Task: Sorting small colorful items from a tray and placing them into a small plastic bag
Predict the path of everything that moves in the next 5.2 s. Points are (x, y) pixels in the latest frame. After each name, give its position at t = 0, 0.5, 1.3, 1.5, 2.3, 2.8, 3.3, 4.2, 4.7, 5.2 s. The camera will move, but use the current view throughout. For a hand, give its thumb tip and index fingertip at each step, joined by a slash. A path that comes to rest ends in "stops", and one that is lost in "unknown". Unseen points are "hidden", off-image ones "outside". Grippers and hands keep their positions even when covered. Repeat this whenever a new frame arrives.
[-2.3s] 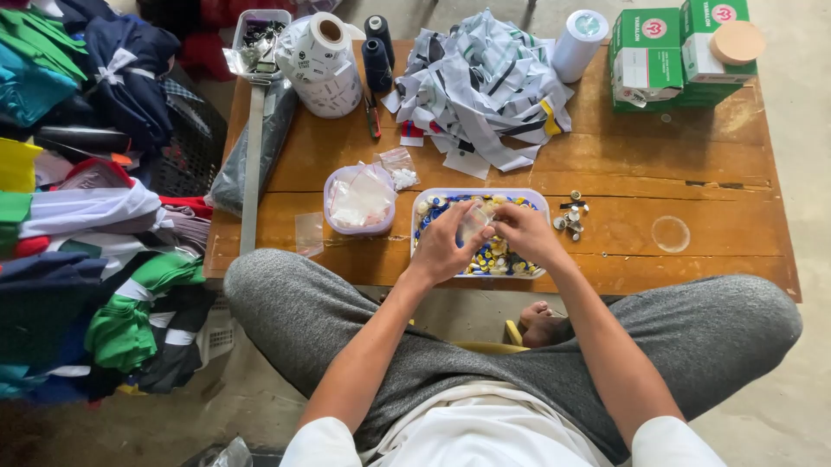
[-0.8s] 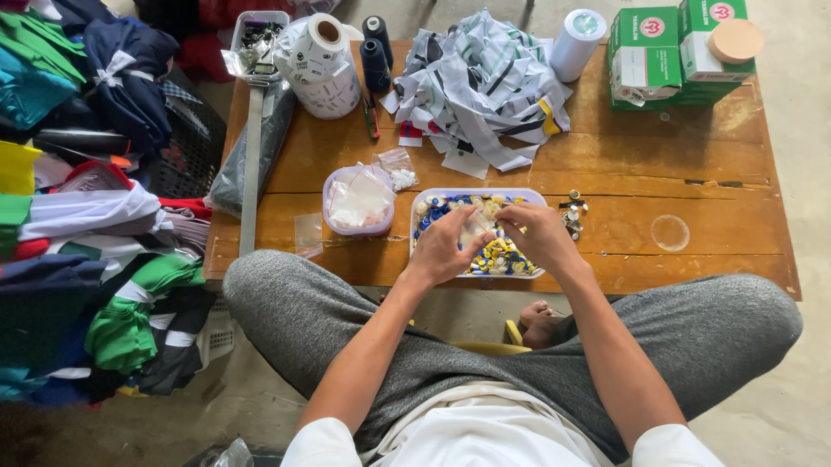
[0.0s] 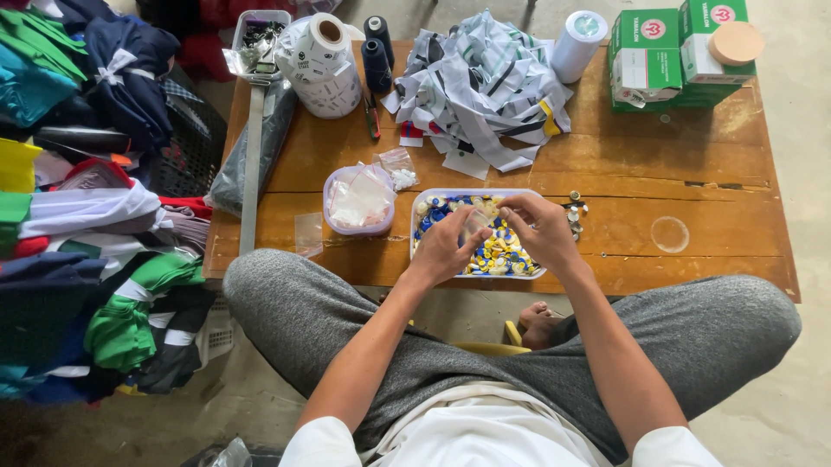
left hand: (490, 233)/(481, 213) (488, 225)/(481, 209) (485, 224)/(476, 208) (486, 225)/(477, 209) (487, 230)/(479, 211) (488, 229)/(480, 210) (486, 230)/(480, 210) (486, 238)/(476, 213) (488, 240)/(479, 215) (481, 249)/(478, 217)
right hand: (501, 211)/(497, 203) (477, 252)/(486, 232) (498, 212)/(488, 203) (488, 227)/(488, 208) (493, 233)/(497, 226) (496, 234)/(497, 224) (495, 232)/(497, 224) (501, 214)/(498, 204) (482, 220)/(478, 212) (490, 236)/(490, 224)

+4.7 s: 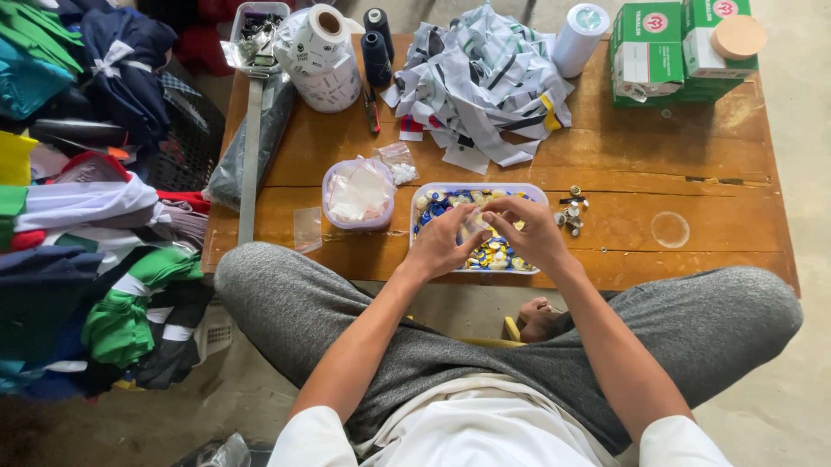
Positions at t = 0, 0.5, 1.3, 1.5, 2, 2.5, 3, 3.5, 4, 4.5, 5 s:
left hand: (488, 235)/(479, 209) (481, 244)/(478, 212) (484, 244)/(477, 231) (483, 236)/(480, 227) (494, 243)/(484, 218) (486, 248)/(470, 221) (484, 242)/(470, 216) (489, 234)/(475, 208) (490, 235)/(473, 204) (487, 229)/(474, 208) (490, 233)/(478, 209)
right hand: (482, 215)/(478, 206) (490, 231)/(490, 219) (498, 222)/(495, 216) (501, 221)/(491, 213) (497, 223)/(489, 215) (482, 238)/(468, 230) (487, 233)/(475, 220) (495, 249)/(493, 224) (494, 231)/(491, 216) (506, 218)/(498, 209) (494, 235)/(492, 221)

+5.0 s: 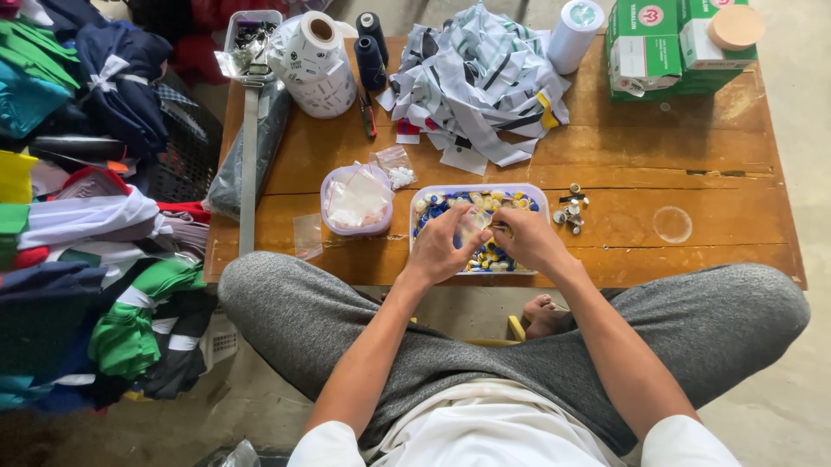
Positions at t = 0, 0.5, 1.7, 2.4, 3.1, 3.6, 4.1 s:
right hand: (494, 236)/(492, 222) (499, 217)/(495, 206) (502, 223)/(497, 214) (500, 210)/(495, 200) (495, 231)/(490, 219) (507, 208)/(497, 201) (512, 220)/(496, 201)

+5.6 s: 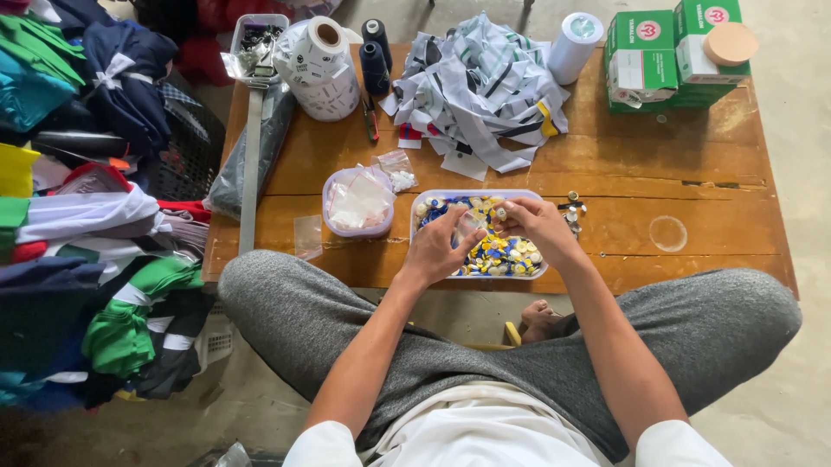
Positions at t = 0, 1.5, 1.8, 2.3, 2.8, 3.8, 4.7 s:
right hand: (504, 205)/(495, 205) (498, 213)/(492, 204) (489, 257)/(491, 231) (496, 227)/(491, 216) (510, 223)/(495, 209) (498, 233)/(489, 226) (495, 225)/(488, 216)

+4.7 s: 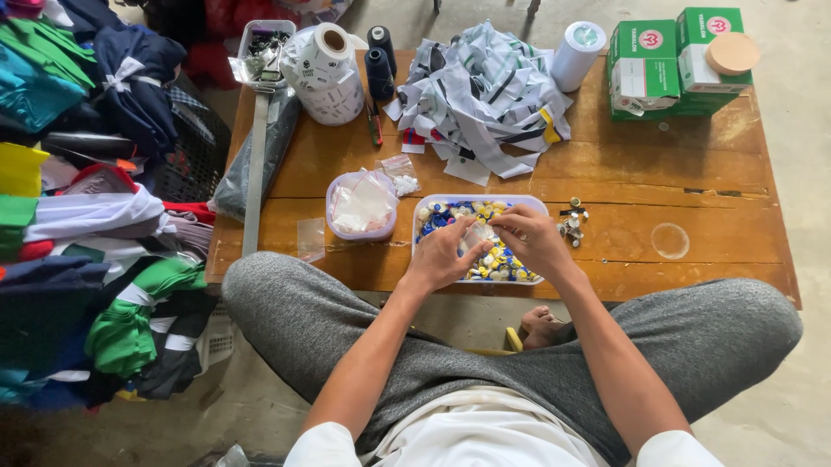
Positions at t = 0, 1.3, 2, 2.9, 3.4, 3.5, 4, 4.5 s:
left hand: (487, 245)/(476, 224) (488, 256)/(488, 224) (487, 250)/(482, 241) (493, 246)/(481, 216) (488, 240)/(476, 214) stops
right hand: (497, 231)/(490, 222) (497, 231)/(491, 222) (499, 226)/(494, 214) (487, 240)/(481, 229) (491, 249)/(489, 228) (485, 261)/(486, 239) (500, 223)/(495, 212) (507, 234)/(496, 215)

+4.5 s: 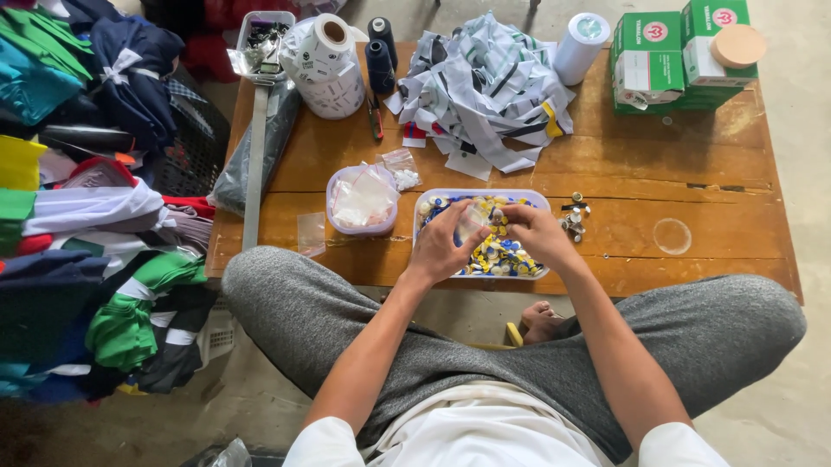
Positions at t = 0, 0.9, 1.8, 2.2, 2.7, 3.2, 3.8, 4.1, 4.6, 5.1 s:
right hand: (508, 228)/(498, 209) (501, 220)/(499, 209) (473, 250)/(473, 237) (489, 251)/(483, 239) (505, 220)/(497, 214) (514, 219)/(503, 207) (499, 234)/(492, 220) (495, 236)/(495, 227) (491, 241)/(497, 236) (495, 233)/(499, 230)

